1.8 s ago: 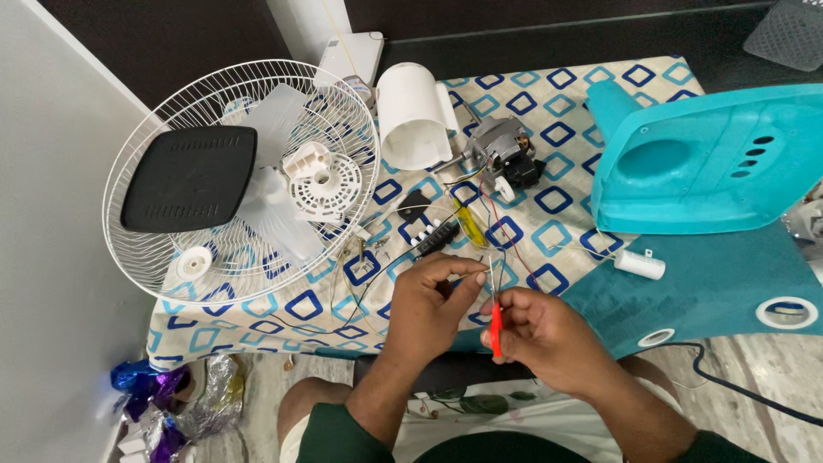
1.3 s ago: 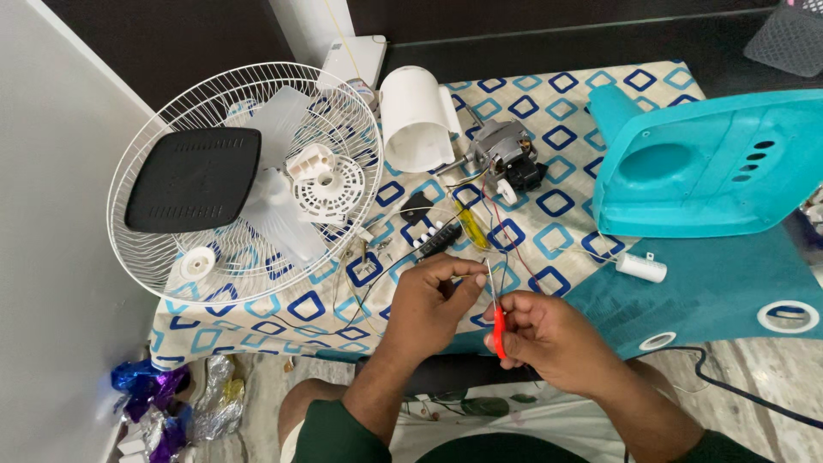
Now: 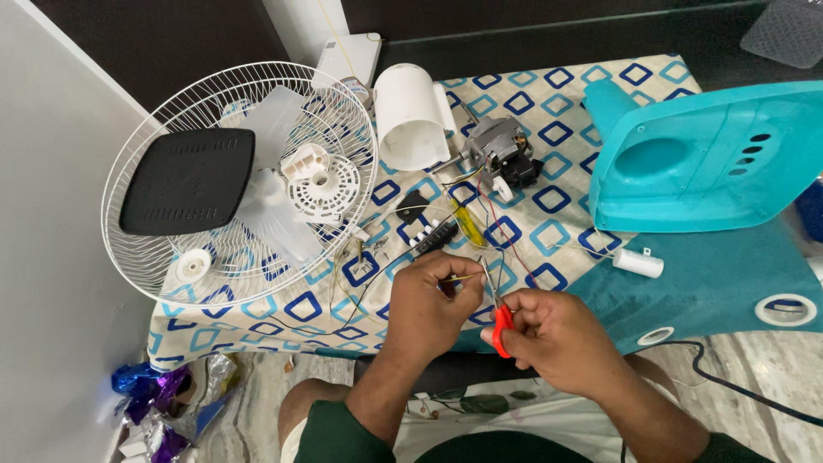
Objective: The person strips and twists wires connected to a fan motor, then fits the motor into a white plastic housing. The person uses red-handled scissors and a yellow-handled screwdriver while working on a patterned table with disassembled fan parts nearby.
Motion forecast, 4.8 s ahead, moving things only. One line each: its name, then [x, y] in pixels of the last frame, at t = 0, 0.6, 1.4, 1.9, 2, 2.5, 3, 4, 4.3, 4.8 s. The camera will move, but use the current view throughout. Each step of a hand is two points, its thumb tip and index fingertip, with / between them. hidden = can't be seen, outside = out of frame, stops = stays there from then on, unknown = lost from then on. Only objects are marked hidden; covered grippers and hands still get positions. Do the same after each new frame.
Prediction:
thin yellow wire: [460, 278] [458, 281] [453, 288] [453, 287] [454, 287] [454, 287] [456, 284] [450, 290] stops

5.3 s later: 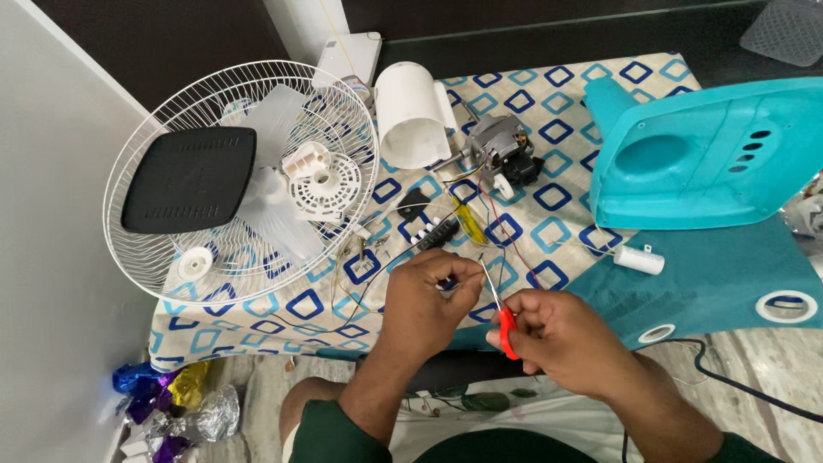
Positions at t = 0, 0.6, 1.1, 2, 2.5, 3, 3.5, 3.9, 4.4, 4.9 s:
red-handled scissors: [502, 313] [502, 312] [501, 307] [554, 269] [561, 261] [566, 261] stops
thin yellow wire: [453, 287] [447, 291] [450, 287] [446, 281] [453, 285] [455, 288] [466, 292] [460, 295] [468, 297] [450, 295]
left hand: [479, 279]/[479, 271] [480, 278]/[479, 278] [473, 271]/[472, 275] [467, 263]/[472, 270] [476, 271]/[479, 276] [477, 277]/[483, 281] [485, 290]/[481, 283] [476, 295]/[481, 297] [481, 295]/[480, 291] [471, 287]/[476, 296]
right hand: [503, 340]/[496, 336] [498, 341]/[490, 330] [491, 328]/[489, 328] [549, 288]/[569, 265] [576, 261]/[581, 259] [511, 278]/[508, 241] [496, 277]/[501, 296] [507, 275]/[501, 283] [495, 292]/[490, 294] [496, 301]/[494, 272]

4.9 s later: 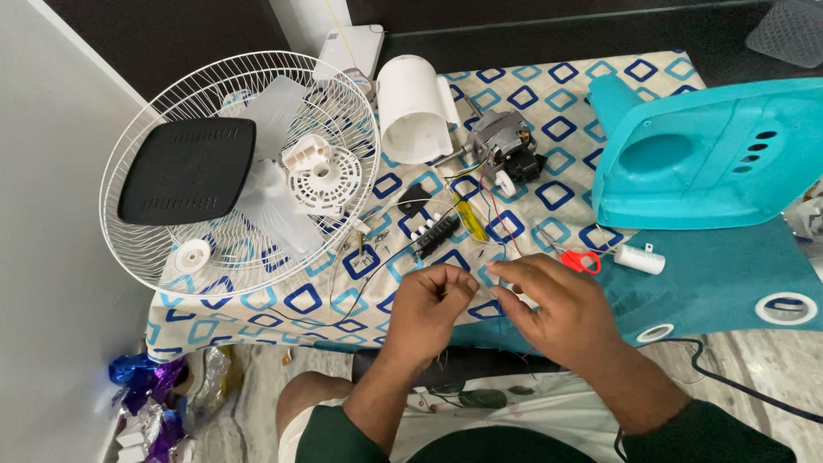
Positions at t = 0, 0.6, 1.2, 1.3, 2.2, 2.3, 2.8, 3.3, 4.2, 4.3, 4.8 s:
thin yellow wire: [450, 291] [468, 299] [461, 296] [462, 294] [457, 291] [458, 293] [457, 294] [409, 246] [428, 255] [433, 256] [445, 253]
left hand: [472, 283]/[477, 292] [483, 299]/[479, 292] [482, 294]/[482, 301] [485, 296]/[481, 296] [477, 291]/[473, 292] [475, 294]/[473, 293] [479, 295]/[477, 297] [420, 240]/[418, 234] [428, 209]/[432, 213] [434, 209]/[435, 213] [448, 202]/[442, 208]
right hand: [497, 296]/[495, 268] [504, 285]/[500, 302] [497, 300]/[501, 287] [502, 295]/[507, 291] [508, 287]/[505, 287] [512, 281]/[508, 279] [503, 286]/[506, 286] [527, 232]/[532, 225] [461, 201]/[453, 163] [459, 202]/[444, 167] [461, 196]/[461, 187]

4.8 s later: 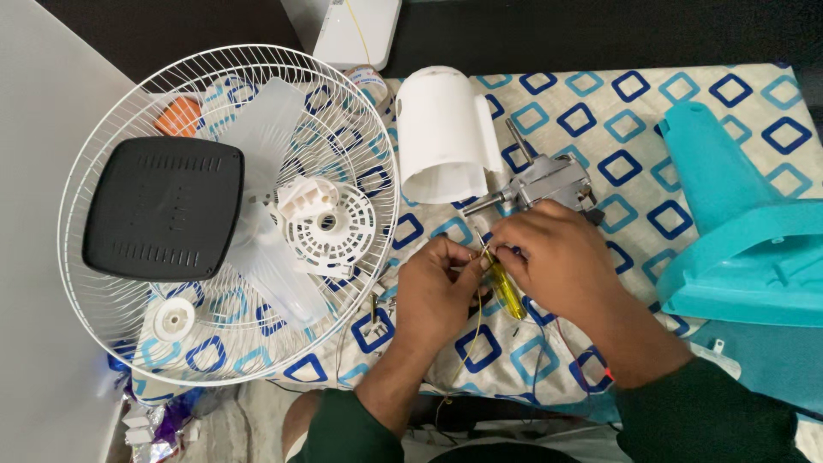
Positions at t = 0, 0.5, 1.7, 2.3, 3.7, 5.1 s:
thin yellow wire: [477, 324] [475, 317] [466, 304] [460, 312] [465, 319] [452, 349]
left hand: [484, 260]/[476, 265] [482, 253]/[478, 257] [498, 225]/[497, 219] [502, 229]/[499, 219] [501, 226]/[507, 235] [515, 247]/[514, 239]
right hand: [501, 254]/[502, 244] [502, 245]/[498, 228] [506, 223]/[507, 212] [511, 224]/[509, 209] [526, 236]/[513, 212] [525, 235]/[517, 246]

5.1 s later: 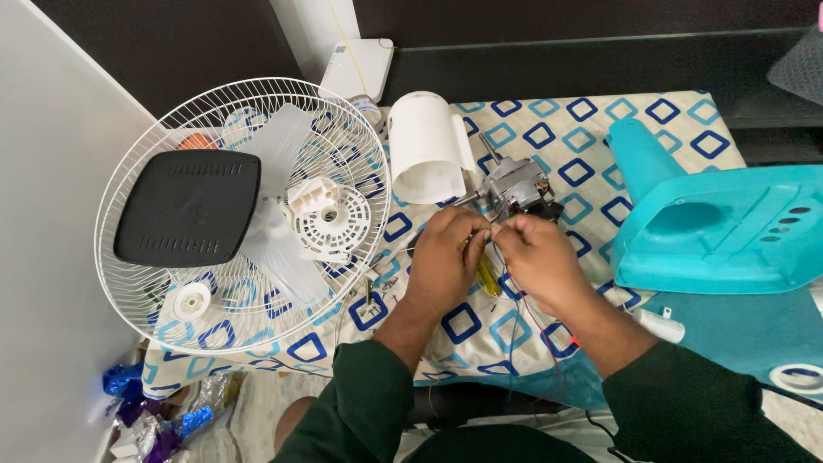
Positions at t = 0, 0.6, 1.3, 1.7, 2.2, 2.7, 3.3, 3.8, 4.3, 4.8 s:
thin yellow wire: [436, 329] [434, 333] [434, 345] [433, 345] [432, 345] [433, 343] [435, 331] [445, 313] [440, 319] [436, 324]
left hand: [486, 233]/[485, 227] [484, 233]/[485, 230] [487, 237]/[485, 232] [484, 238]/[486, 235] [488, 240]/[485, 233] [483, 232]/[480, 229] [478, 230]/[477, 227] [463, 230]/[464, 227] [462, 235]/[461, 232] [457, 235]/[462, 232]
right hand: [497, 229]/[491, 240] [495, 234]/[501, 226] [511, 211]/[513, 250] [491, 236]/[498, 228] [493, 225]/[502, 228] [505, 214]/[513, 206] [485, 232]/[479, 211] [475, 233]/[480, 210] [473, 231]/[468, 217] [472, 236]/[472, 231]

